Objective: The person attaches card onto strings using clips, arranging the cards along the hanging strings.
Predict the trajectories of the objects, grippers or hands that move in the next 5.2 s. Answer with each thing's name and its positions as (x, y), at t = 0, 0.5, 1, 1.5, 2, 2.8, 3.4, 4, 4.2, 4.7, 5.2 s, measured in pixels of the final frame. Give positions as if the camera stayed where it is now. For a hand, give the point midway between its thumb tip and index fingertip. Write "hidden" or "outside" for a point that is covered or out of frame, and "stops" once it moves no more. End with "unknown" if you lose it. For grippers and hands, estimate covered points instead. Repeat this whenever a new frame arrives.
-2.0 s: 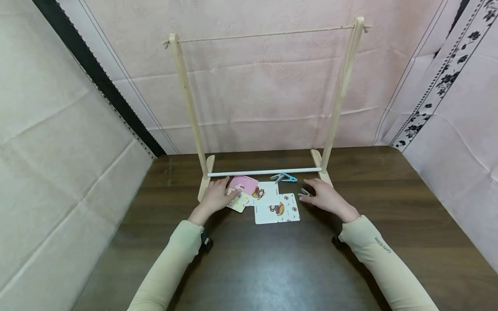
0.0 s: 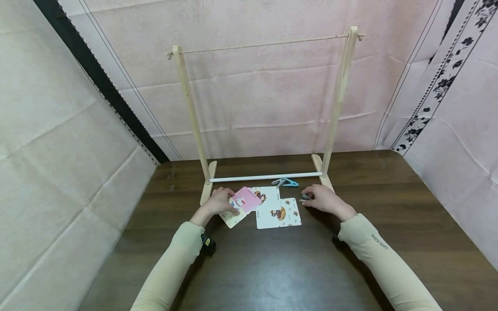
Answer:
pink and yellow cartoon card: (241, 205) (242, 205) (242, 204) (243, 199) (244, 194) (246, 180) (247, 164) (246, 143) (247, 136) (248, 118) (254, 107)
grey clip: (306, 198) (307, 198) (308, 196) (310, 194) (311, 192) (314, 186) (314, 182) stops
left hand: (235, 205) (235, 204) (234, 199) (236, 193) (236, 185) (236, 171) (235, 156) (232, 134) (232, 128) (231, 110) (236, 100)
right hand: (300, 198) (301, 199) (302, 198) (305, 195) (307, 192) (310, 187) (310, 182) stops

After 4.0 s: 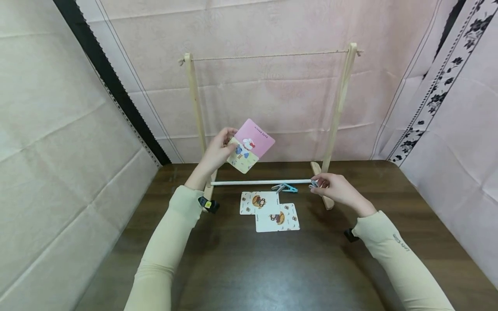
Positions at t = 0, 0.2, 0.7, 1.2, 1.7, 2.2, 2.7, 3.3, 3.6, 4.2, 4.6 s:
pink and yellow cartoon card: (250, 146) (251, 139) (254, 122) (259, 112) (261, 101) (262, 97) (265, 91) stops
grey clip: (314, 184) (314, 184) (314, 184) (315, 184) (316, 185) (319, 183) (321, 183) (333, 178) (342, 171) (360, 153) (364, 140)
left hand: (236, 138) (237, 132) (237, 115) (243, 106) (243, 98) (245, 97) (248, 93) stops
right hand: (310, 185) (311, 186) (311, 186) (311, 185) (312, 185) (316, 184) (318, 183) (330, 178) (339, 169) (356, 150) (361, 137)

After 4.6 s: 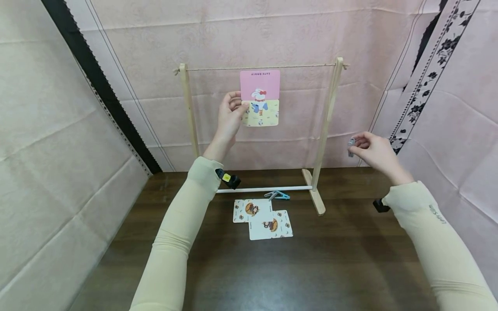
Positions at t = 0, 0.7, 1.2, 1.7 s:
grey clip: (352, 147) (364, 114) (384, 77) (382, 63)
right hand: (349, 144) (362, 109) (384, 74) (382, 58)

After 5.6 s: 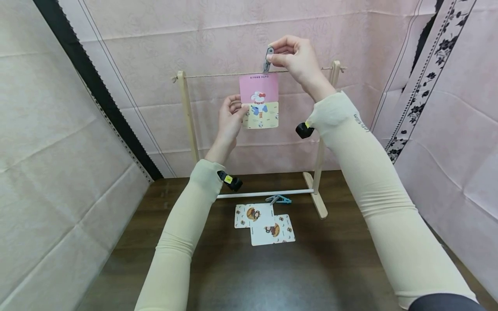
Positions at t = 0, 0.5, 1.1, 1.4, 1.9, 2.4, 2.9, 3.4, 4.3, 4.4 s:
grey clip: (268, 60) (266, 62) (265, 64) (264, 65) (264, 66) (264, 67) (264, 68) stops
right hand: (267, 53) (264, 55) (262, 57) (262, 57) (262, 59) (260, 61) (261, 60) (262, 60) (273, 57) (274, 58)

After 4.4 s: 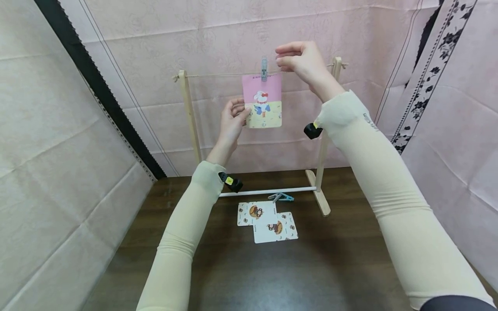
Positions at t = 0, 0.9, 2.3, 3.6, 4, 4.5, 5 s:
left hand: (245, 104) (239, 121) (236, 148) (250, 186) (256, 193) (256, 199) (258, 204)
right hand: (275, 55) (289, 79) (295, 132) (285, 177) (283, 186) (284, 192) (283, 195)

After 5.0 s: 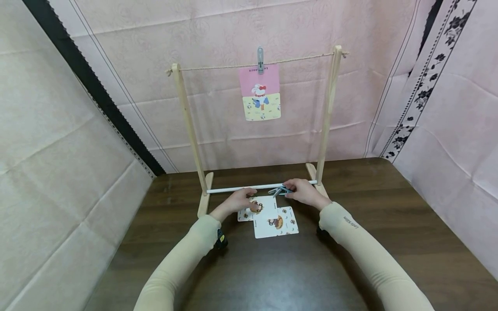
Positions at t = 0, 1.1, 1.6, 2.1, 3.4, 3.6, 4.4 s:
white cartoon card: (258, 207) (255, 210) (253, 213) (251, 214) (248, 210) (248, 210) (245, 203)
blue clip: (286, 191) (286, 191) (287, 191) (288, 191) (294, 186) (295, 185) (296, 177)
left hand: (257, 199) (254, 206) (251, 209) (249, 209) (246, 206) (245, 203) (238, 192)
right hand: (282, 190) (280, 191) (281, 193) (282, 194) (288, 190) (289, 189) (289, 179)

